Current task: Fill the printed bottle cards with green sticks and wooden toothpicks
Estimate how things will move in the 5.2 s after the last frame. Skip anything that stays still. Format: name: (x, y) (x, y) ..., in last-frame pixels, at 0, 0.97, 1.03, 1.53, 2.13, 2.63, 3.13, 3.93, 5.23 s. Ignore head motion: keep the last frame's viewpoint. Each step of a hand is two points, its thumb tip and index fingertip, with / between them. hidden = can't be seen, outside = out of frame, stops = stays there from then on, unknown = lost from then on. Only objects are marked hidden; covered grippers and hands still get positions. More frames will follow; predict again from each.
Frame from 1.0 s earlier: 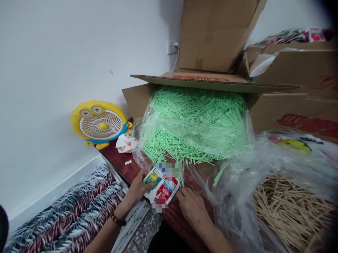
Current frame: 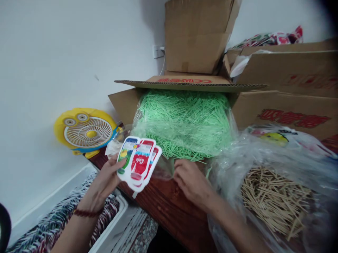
printed bottle card: (136, 161) (155, 186) (156, 186) (153, 188) (153, 188) (153, 187) (154, 186) (150, 184) (170, 213)
stack of printed bottle cards: (140, 165) (158, 190) (159, 190) (150, 188) stops
bundle of green sticks: hidden hidden hidden hidden hidden hidden hidden (191, 166) (193, 173)
left hand: (129, 160)/(130, 151) (148, 182)/(144, 173) (147, 182)/(141, 170) (194, 191)/(204, 179) (191, 204)/(197, 202) (148, 182)/(147, 176) (148, 177)/(146, 174) (148, 174)/(147, 172) (166, 186)/(164, 189)
right hand: (177, 177)/(176, 179) (202, 173)/(198, 173) (210, 172)/(205, 172) (203, 176)/(203, 177) (199, 162)/(193, 159) (191, 160)/(189, 160) (191, 161)/(189, 164) (188, 167)/(186, 168) (190, 170)/(188, 169)

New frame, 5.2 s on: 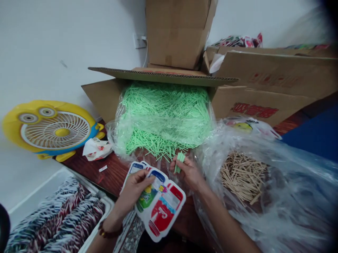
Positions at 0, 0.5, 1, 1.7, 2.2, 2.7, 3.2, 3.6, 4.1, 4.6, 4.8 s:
printed bottle card: (160, 202) (176, 216) (173, 218) (171, 219) (164, 219) (163, 217) (162, 219) (165, 221) (168, 215) (173, 213) (182, 216)
bundle of green sticks: (180, 162) (184, 174) (184, 182) (179, 181) (179, 154) (177, 155) (175, 156) (183, 163) (179, 173) (182, 178) (181, 188)
left hand: (155, 178)/(152, 182) (171, 191)/(172, 195) (169, 192)/(170, 199) (169, 196)/(167, 203) (163, 196)/(156, 206) (161, 196)/(157, 205) (160, 198)/(156, 207) (163, 198)/(158, 207) (165, 200)/(162, 209) (167, 202)/(169, 207) (172, 209)/(177, 213)
right hand: (177, 160)/(175, 159) (179, 177)/(174, 177) (181, 183)/(173, 184) (176, 183)/(170, 184) (182, 156)/(178, 154) (178, 156)/(176, 156) (170, 160)/(171, 156) (180, 164)/(177, 163) (178, 174)/(174, 174) (179, 180)/(174, 183) (178, 190)/(172, 192)

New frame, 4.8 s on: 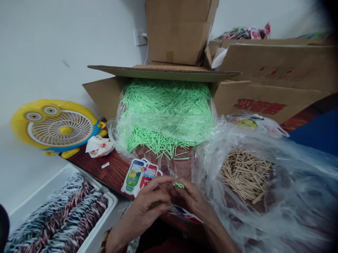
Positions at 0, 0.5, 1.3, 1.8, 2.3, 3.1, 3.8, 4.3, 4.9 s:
printed bottle card: (178, 212) (183, 220) (183, 220) (181, 220) (173, 214) (175, 218) (177, 216) (187, 220) (190, 222)
bundle of green sticks: (179, 186) (177, 193) (178, 193) (177, 193) (184, 182) (180, 185) (185, 185) (209, 176) (204, 182)
left hand: (170, 205)/(174, 209) (171, 212)/(176, 216) (169, 210)/(175, 214) (170, 209)/(175, 214) (167, 193)/(162, 203) (176, 190)/(169, 196) (179, 194)/(173, 199) (180, 193)/(173, 204) (184, 193)/(175, 204)
right hand: (176, 187)/(170, 189) (175, 195)/(173, 201) (175, 195)/(172, 202) (175, 194)/(173, 202) (181, 185)/(178, 190) (181, 188)/(180, 193) (184, 188)/(186, 194) (208, 173)/(195, 173) (204, 177)/(195, 178)

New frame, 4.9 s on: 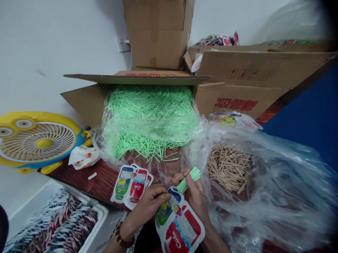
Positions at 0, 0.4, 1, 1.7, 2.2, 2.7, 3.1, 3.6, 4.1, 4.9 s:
printed bottle card: (178, 221) (178, 214) (175, 200) (179, 202) (183, 198) (189, 193) (195, 195) (200, 200) (205, 210) (204, 210)
bundle of green sticks: (189, 180) (181, 179) (167, 179) hidden hidden hidden hidden hidden hidden hidden
left hand: (171, 193)/(164, 205) (170, 192)/(171, 193) (166, 180)/(167, 181) (171, 179)/(172, 180) (178, 187)/(179, 181) (185, 191)/(184, 183) (191, 192)/(190, 187) (206, 200)/(197, 196) (208, 202)/(200, 204) (207, 201)/(201, 203)
right hand: (188, 175)/(181, 177) (177, 181)/(173, 176) (184, 180)/(171, 171) (181, 181)/(171, 176) (185, 178)/(183, 182) (195, 182)/(196, 185) (202, 185)/(202, 188) (205, 190)/(205, 195) (211, 196)/(215, 204) (235, 181)/(232, 180)

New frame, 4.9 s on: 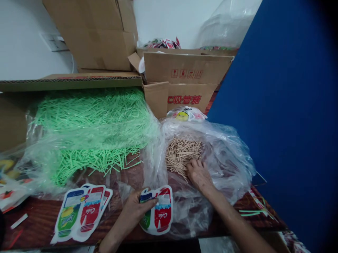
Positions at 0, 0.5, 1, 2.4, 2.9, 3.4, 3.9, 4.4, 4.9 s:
printed bottle card: (156, 209) (153, 209) (153, 210) (163, 221) (162, 221) (156, 208) (159, 197) (161, 196) (172, 201)
bundle of wooden toothpicks: hidden (192, 167) (187, 176) (182, 180) (179, 182) (164, 199) (167, 191) (171, 192) (182, 198)
left hand: (159, 200)/(154, 204) (154, 199)/(150, 203) (155, 199)/(152, 202) (167, 207)/(166, 207) (165, 207)/(165, 204) (161, 195)/(161, 192) (159, 190)/(154, 191) (160, 189)/(155, 196) (171, 198)/(162, 207)
right hand: (190, 170)/(188, 169) (192, 163)/(192, 168) (185, 176)/(183, 175) (184, 174)/(182, 173) (176, 180)/(174, 178) (169, 191)/(161, 181) (163, 200)/(161, 187) (168, 199)/(166, 187) (177, 208)/(178, 191)

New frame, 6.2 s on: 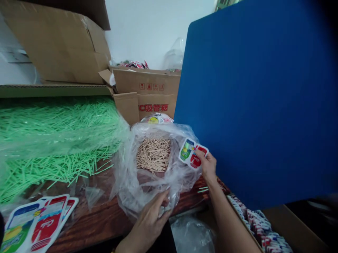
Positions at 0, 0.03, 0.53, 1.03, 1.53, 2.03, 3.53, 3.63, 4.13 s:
printed bottle card: (193, 155) (193, 157) (194, 159) (182, 161) hidden hidden hidden hidden (153, 163)
stack of printed bottle cards: (36, 225) (36, 225) (36, 225) (36, 225) (45, 227) (32, 234) (26, 233) stops
bundle of green sticks: hidden hidden hidden hidden hidden hidden (79, 169) (83, 169) (90, 172)
right hand: (197, 152)/(198, 150) (198, 153)/(198, 152) (200, 156)/(202, 155) (179, 167)/(182, 159) (70, 175)/(71, 178) (63, 175)/(61, 176) (71, 169)/(76, 169) (75, 168)/(80, 168) (87, 171)/(87, 170)

